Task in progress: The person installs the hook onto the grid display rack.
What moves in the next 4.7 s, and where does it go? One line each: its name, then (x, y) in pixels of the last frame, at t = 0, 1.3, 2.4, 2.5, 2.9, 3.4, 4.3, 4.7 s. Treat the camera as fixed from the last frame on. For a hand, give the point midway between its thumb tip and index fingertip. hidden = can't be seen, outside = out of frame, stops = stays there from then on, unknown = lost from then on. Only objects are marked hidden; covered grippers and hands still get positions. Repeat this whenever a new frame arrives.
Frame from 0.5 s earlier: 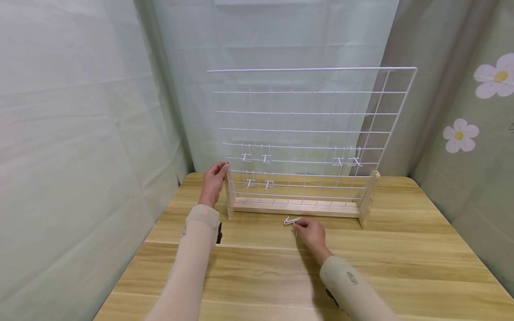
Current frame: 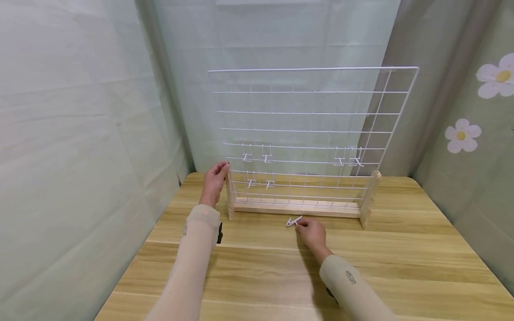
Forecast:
white metal hook: (294, 221) (300, 216) (324, 205) (326, 203) (335, 197) (345, 189) (352, 180) (351, 181)
right hand: (288, 226) (292, 220) (315, 205) (318, 204) (328, 197) (337, 190) (344, 185) (343, 186)

